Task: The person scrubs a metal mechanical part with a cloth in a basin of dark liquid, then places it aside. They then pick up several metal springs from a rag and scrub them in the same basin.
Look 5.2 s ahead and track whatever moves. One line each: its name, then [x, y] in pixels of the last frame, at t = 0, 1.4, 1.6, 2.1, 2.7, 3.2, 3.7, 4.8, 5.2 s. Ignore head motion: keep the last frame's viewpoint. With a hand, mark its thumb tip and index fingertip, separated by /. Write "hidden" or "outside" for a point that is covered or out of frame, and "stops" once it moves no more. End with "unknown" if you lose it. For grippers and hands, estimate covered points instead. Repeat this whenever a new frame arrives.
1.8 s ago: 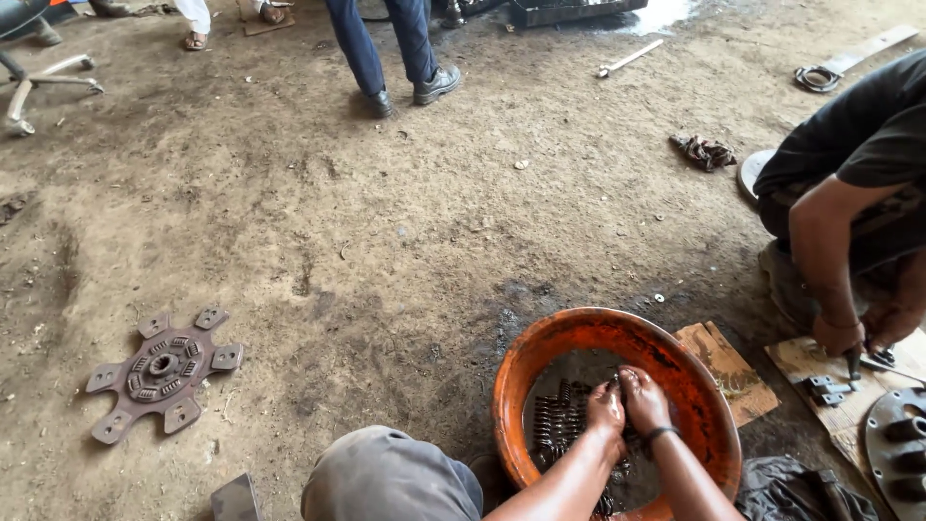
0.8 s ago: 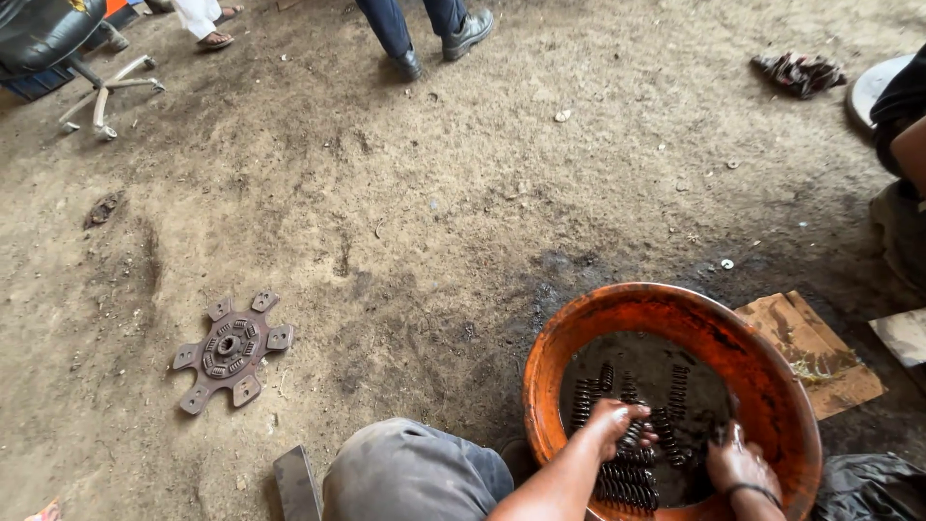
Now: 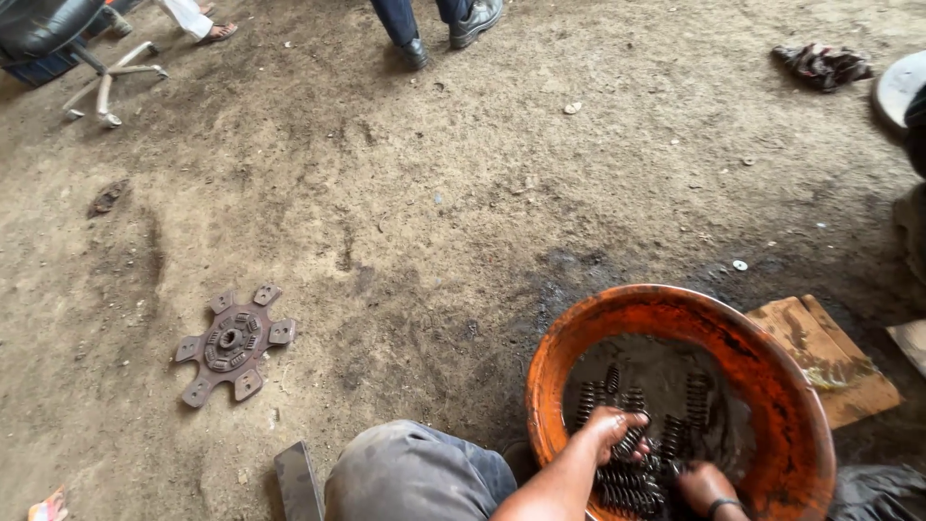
dark metal coil spring: [629, 440] [615, 434] [614, 416] [620, 415] [679, 466] [714, 498] [735, 486] [634, 409] [635, 410]
dark oily scrubbing cloth: [677, 475] [686, 475] [677, 479] [695, 446] [698, 471] [739, 504] [737, 508] [656, 446] [656, 440]
left hand: [642, 417]/[641, 424] [637, 442]/[628, 427] [633, 432]/[622, 415] [635, 432]/[618, 409] [681, 486]/[676, 465] [700, 515]/[706, 492] [728, 513]/[722, 484] [640, 381]/[639, 386] [648, 381]/[644, 389]
right hand: [673, 467]/[673, 461] [703, 481]/[703, 480] [670, 501]/[673, 490] [702, 466]/[701, 453] [702, 465]/[708, 467] outside/[742, 501] [741, 494]/[730, 491] [631, 501]/[642, 476] [619, 477]/[622, 443]

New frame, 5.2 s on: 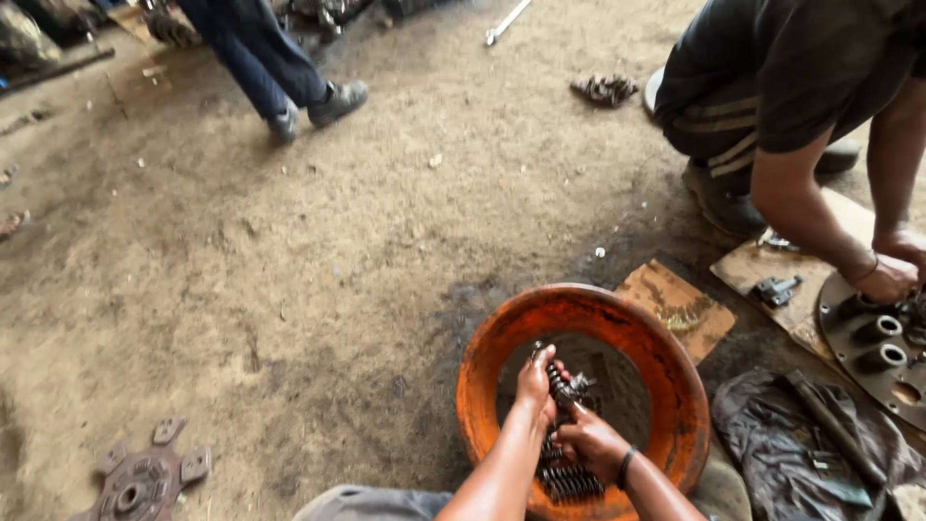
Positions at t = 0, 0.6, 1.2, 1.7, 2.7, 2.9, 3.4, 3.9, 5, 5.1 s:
dark metal coil spring: [554, 378] [552, 398] [583, 407] [576, 426] [580, 429] [587, 428] [581, 441] [571, 452] [566, 399] [576, 398]
dark oily scrubbing cloth: [574, 392] [575, 426] [604, 427] [598, 442] [619, 452] [628, 427] [634, 431] [629, 409] hidden hidden
left hand: [555, 350]/[555, 359] [564, 383]/[565, 386] [587, 388]/[592, 397] [568, 400]/[570, 404] [587, 411]/[575, 426] [589, 410]/[568, 419] [573, 412]/[571, 420] [572, 423]/[567, 426] [575, 392]/[583, 395] [582, 390]/[589, 391]
right hand: [557, 433]/[553, 408] [586, 460]/[580, 445] [609, 455]/[598, 437] [597, 447]/[590, 449] [628, 450]/[628, 440] [638, 436]/[636, 417] [626, 405]/[639, 404] [628, 421]/[626, 401] [567, 384]/[583, 384] [581, 381]/[591, 386]

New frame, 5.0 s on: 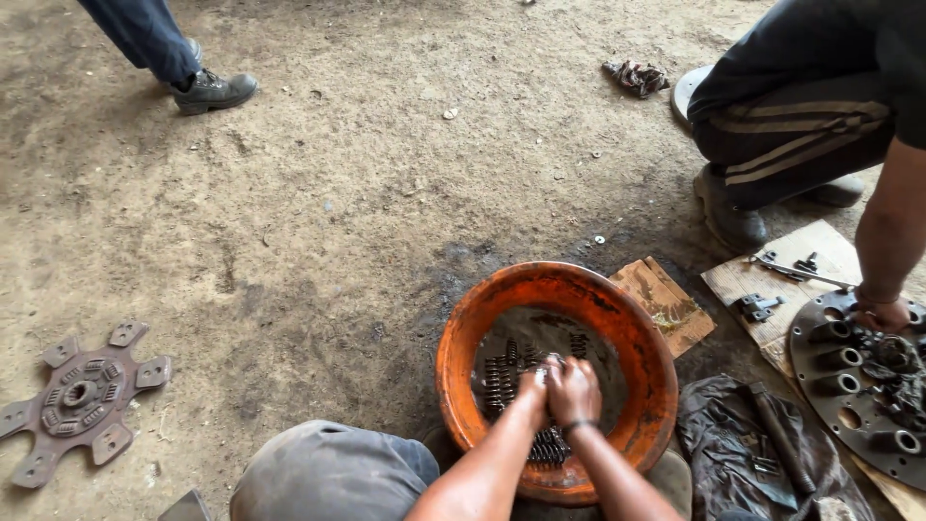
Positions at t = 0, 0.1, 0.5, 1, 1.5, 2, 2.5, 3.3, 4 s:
dark metal coil spring: [546, 376] [556, 377] [573, 380] [570, 401] [540, 403] [536, 393] [535, 369] [544, 363] hidden
dark oily scrubbing cloth: hidden hidden [580, 399] [579, 415] [569, 420] [562, 433] hidden hidden hidden
left hand: [556, 371]/[564, 375] [563, 371]/[570, 372] [574, 371]/[572, 374] [584, 388]/[569, 409] [542, 365]/[533, 386] [542, 379]/[532, 370] [548, 362]/[552, 364] [533, 338]/[541, 365] [547, 346]/[543, 358]
right hand: [554, 363]/[567, 366] [568, 362]/[575, 368] [578, 362]/[566, 379] [573, 385]/[566, 394] [579, 418]/[578, 410] [574, 420]/[572, 418] [546, 359]/[557, 357] [550, 351]/[551, 367] [551, 355]/[556, 357]

